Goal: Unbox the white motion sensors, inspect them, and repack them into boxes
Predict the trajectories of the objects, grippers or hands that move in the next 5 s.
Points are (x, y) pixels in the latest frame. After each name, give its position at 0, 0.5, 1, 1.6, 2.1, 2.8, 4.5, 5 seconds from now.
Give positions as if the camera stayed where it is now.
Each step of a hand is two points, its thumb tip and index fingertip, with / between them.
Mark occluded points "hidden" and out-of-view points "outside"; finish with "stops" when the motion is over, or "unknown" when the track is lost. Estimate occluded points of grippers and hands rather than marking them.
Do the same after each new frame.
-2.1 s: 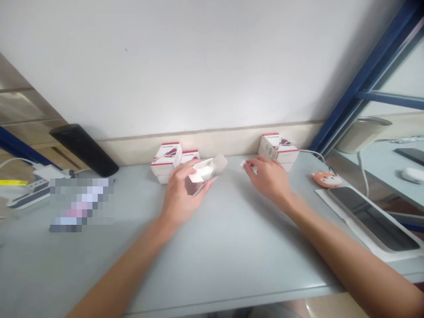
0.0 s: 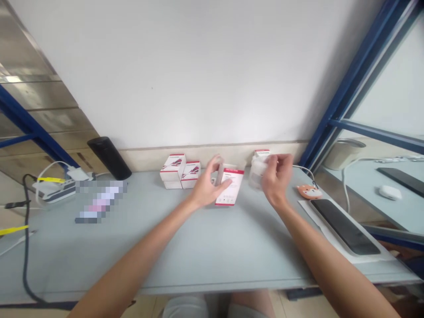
red and white sensor box: (229, 187) (226, 176) (214, 181) stops
white motion sensor: (257, 172) (254, 174) (234, 190) (230, 190) (241, 191) (243, 199) (236, 191) (243, 194)
clear plastic bag: (258, 170) (255, 171) (237, 186) (232, 184) (242, 182) (255, 179) (258, 169) (301, 171)
left hand: (230, 182)/(220, 156) (221, 189)/(228, 178) (237, 201)/(232, 180) (223, 180)/(226, 178) (242, 208)/(241, 188) (245, 212)/(237, 201) (235, 197)/(227, 188) (238, 202)/(235, 193)
right hand: (276, 156)/(274, 161) (274, 160)/(271, 162) (250, 171)/(247, 175) (238, 166)/(240, 169) (245, 163)/(250, 162) (265, 166)/(270, 163) (260, 152)/(259, 159) (298, 143)/(296, 153)

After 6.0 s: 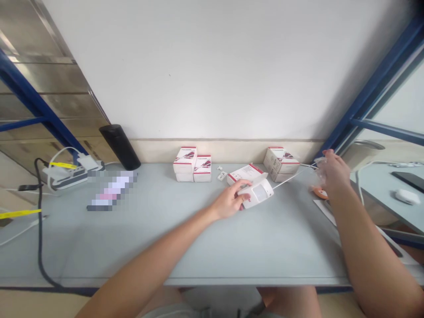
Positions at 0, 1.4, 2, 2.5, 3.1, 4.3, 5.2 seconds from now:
white motion sensor: (257, 193) (242, 180) (238, 174) (226, 162) (252, 186) (249, 184) (241, 180)
clear plastic bag: (322, 169) hidden (271, 195) (267, 194) (272, 164) (266, 159) (250, 164)
left hand: (251, 195)/(250, 187) (230, 177)/(233, 176) (224, 172)/(227, 172) (224, 169)/(220, 157) (245, 187)/(246, 179) (241, 184)/(242, 174) (235, 181)/(233, 172)

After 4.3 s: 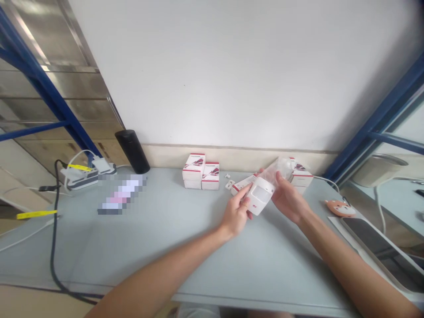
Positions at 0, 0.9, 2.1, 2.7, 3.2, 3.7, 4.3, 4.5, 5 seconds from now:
white motion sensor: (260, 195) (252, 192) (237, 202) (237, 201) (236, 199) (227, 192) (228, 194) (234, 195) (233, 195)
clear plastic bag: (279, 170) (262, 175) (239, 192) (236, 194) (235, 195) (228, 195) (232, 195) stops
left hand: (252, 195)/(252, 184) (246, 192)/(243, 181) (233, 209)/(233, 203) (236, 217)/(236, 197) (235, 208)/(231, 189) (227, 190)/(227, 189) (228, 194)/(222, 180) (230, 206)/(226, 183) (231, 206)/(229, 188)
right hand: (275, 170)/(262, 172) (258, 183)/(247, 187) (236, 218)/(232, 205) (235, 218)/(231, 198) (236, 220)/(231, 203) (242, 202)/(240, 198) (247, 193)/(248, 196) (252, 189)/(252, 194) (250, 196)/(247, 190)

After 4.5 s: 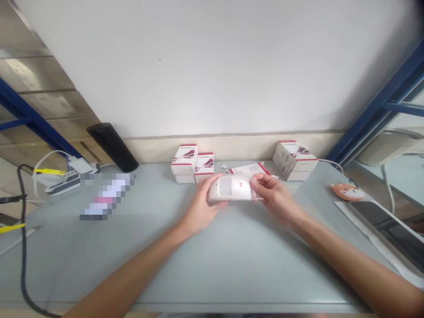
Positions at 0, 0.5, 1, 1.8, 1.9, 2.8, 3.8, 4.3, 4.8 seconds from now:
red and white sensor box: (251, 170) (251, 170) (251, 170) (251, 170) (251, 170) (251, 181) (241, 187) (240, 186) (233, 181)
white motion sensor: (231, 188) (229, 189) (228, 198) (225, 201) (227, 204) (273, 158) (258, 161) (259, 162) (239, 169)
clear plastic bag: (233, 188) (231, 189) (229, 198) (225, 201) (227, 204) (273, 158) (258, 160) (259, 161) (241, 166)
left hand: (226, 201)/(221, 176) (227, 201)/(224, 181) (220, 187)/(226, 179) (216, 181)/(214, 208) unknown
right hand: (250, 180)/(251, 186) (248, 188)/(244, 181) (248, 186)/(242, 176) (240, 212)/(235, 189) (236, 223)/(228, 187) (269, 172)/(266, 154) (262, 175)/(276, 143) (258, 177)/(272, 150) (253, 185)/(245, 182)

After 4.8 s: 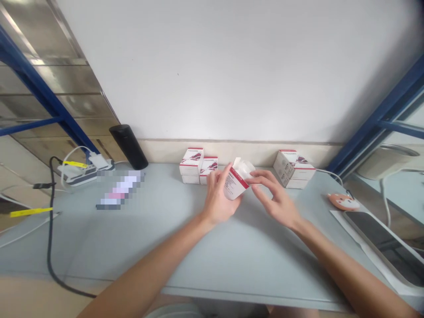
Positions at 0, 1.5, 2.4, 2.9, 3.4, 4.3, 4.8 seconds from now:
red and white sensor box: (235, 183) (248, 196) (250, 196) (255, 198) (246, 198) (241, 191) (239, 193)
left hand: (240, 193)/(230, 163) (258, 208)/(242, 184) (256, 206)/(250, 178) (258, 213)/(256, 189) (251, 208)/(244, 184) (253, 207)/(238, 184) (251, 206)/(236, 177)
right hand: (253, 187)/(246, 185) (257, 190)/(250, 180) (261, 183)/(253, 180) (257, 179)/(249, 179) unknown

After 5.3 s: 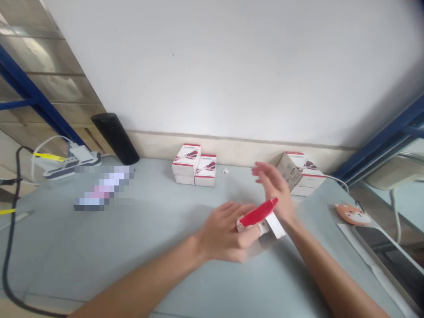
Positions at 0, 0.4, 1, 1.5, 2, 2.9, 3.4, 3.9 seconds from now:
red and white sensor box: (260, 230) (253, 216) (252, 215) (234, 193) (232, 192) (234, 191) (234, 193) (237, 194)
left hand: (250, 237)/(257, 235) (260, 232)/(260, 214) (256, 232)/(258, 209) (242, 205)/(238, 188) (233, 202)/(237, 184) (236, 202)/(238, 186) (240, 202)/(233, 182) (240, 201)/(235, 181)
right hand: (260, 175)/(255, 167) (229, 195)/(225, 176) unknown

